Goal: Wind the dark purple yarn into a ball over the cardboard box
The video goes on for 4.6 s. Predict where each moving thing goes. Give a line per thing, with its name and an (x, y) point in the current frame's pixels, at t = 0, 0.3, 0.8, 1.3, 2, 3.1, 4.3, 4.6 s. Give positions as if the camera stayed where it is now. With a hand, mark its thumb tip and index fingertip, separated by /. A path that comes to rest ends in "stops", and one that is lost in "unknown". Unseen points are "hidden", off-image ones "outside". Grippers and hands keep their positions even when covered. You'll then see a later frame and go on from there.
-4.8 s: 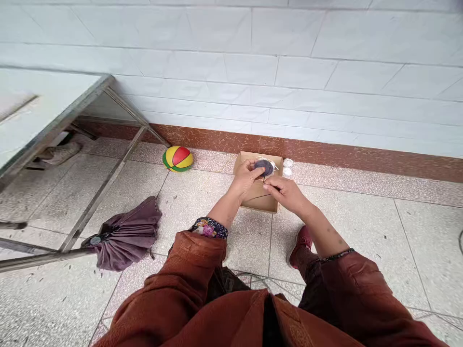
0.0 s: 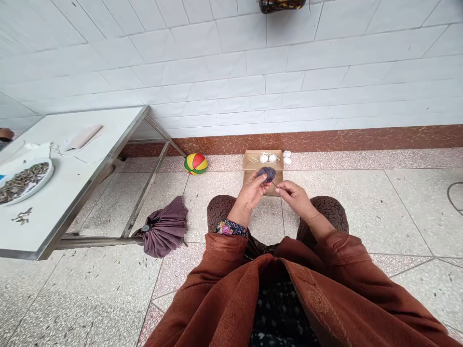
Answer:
dark purple yarn ball: (266, 174) (277, 189) (283, 200) (283, 201) (280, 207) (273, 200) (278, 209) (265, 192)
left hand: (268, 175)/(265, 171) (278, 189)/(275, 183) (284, 202)/(285, 193) (281, 197)/(288, 189) (284, 215)/(276, 202) (271, 202)/(268, 195) (279, 216)/(277, 202) (266, 194)/(263, 188)
right hand: (275, 189)/(275, 191) (282, 180)/(280, 183) (281, 186)/(283, 191) (283, 190)/(281, 196) (281, 199)/(279, 201) (276, 194)/(276, 198) (279, 194)/(280, 198) (270, 212)/(270, 216)

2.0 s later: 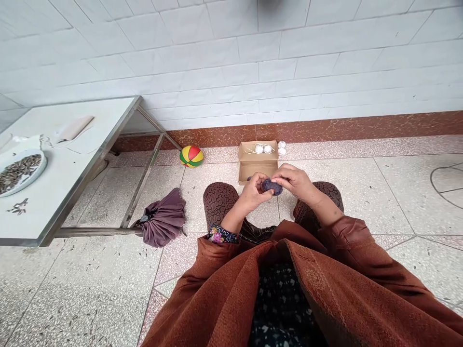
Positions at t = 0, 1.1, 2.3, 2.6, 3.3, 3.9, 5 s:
dark purple yarn ball: (272, 187) (266, 180) (270, 189) (258, 175) (263, 157) (266, 148) (270, 156)
left hand: (276, 193)/(268, 182) (263, 181)/(261, 176) (271, 195)/(270, 183) (259, 176)/(256, 172) (263, 159)/(264, 153) (264, 147)/(267, 141) (272, 160)/(269, 147)
right hand: (272, 178)/(272, 182) (269, 176)/(269, 180) (271, 175)/(272, 179) (263, 194)/(264, 198) (264, 171)/(263, 176) (270, 148)/(269, 152) (274, 146)/(274, 151)

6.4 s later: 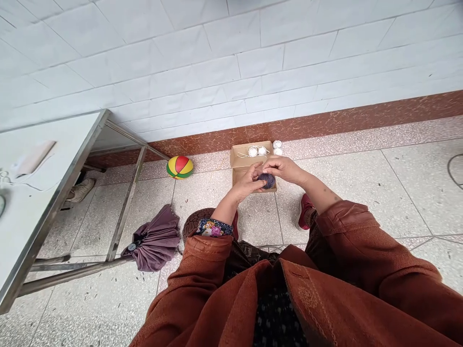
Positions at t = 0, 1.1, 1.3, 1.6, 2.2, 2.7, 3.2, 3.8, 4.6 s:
dark purple yarn ball: (266, 180) (256, 166) (253, 168) (256, 172) (253, 169) (264, 174) (266, 181) (255, 175) (260, 176)
left hand: (267, 182)/(264, 162) (256, 168)/(258, 160) (256, 167)/(253, 164) (263, 175)/(260, 168) (258, 170)/(254, 165) (265, 179)/(263, 163) (269, 187)/(267, 167) (262, 178)/(258, 171) (266, 181)/(264, 170)

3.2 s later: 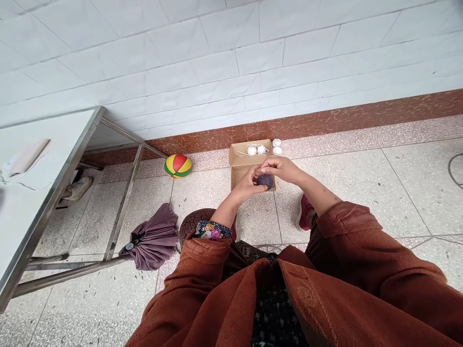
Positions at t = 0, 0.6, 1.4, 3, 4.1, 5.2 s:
dark purple yarn ball: (265, 181) (254, 175) (258, 177) hidden (255, 174) (263, 177)
left hand: (267, 188)/(266, 167) (261, 178)/(257, 171) (264, 182)/(262, 170) unknown

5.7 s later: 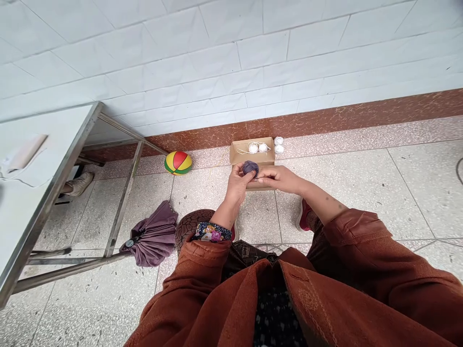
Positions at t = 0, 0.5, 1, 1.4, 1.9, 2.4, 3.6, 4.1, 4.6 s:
dark purple yarn ball: (250, 170) (263, 174) (263, 179) (253, 170) (266, 182) (251, 173) (260, 180) (265, 180) (242, 165)
left hand: (256, 172)/(248, 164) (265, 179)/(260, 164) (267, 185)/(263, 173) (256, 174)/(254, 164) (266, 187)/(266, 169) (258, 178)/(254, 167) (262, 181)/(264, 172) (265, 185)/(267, 163) (243, 164)/(241, 160)
right hand: (258, 181)/(259, 185) (265, 168)/(265, 173) (262, 171)/(264, 175) (261, 172)/(263, 176) (263, 168)/(264, 172) (260, 175)/(262, 179) (259, 175)/(259, 179) (263, 169)/(266, 174) (261, 192)/(259, 195)

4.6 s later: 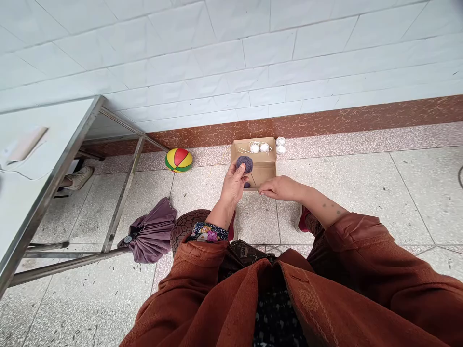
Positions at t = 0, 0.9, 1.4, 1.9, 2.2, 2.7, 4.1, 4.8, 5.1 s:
dark purple yarn ball: (245, 165) (258, 172) (264, 180) (252, 175) (269, 183) hidden (264, 180) (254, 177) (267, 185)
left hand: (246, 164)/(244, 160) (259, 177)/(257, 165) (266, 189)/(265, 169) (259, 181)/(252, 170) (270, 191)/(265, 175) unknown
right hand: (262, 192)/(260, 196) (265, 175)/(262, 177) (266, 168)/(266, 172) (260, 184)/(263, 188) (265, 168)/(268, 173) (263, 173)/(265, 177) (267, 166)/(268, 170) (260, 186)/(263, 191) (264, 170)/(265, 174)

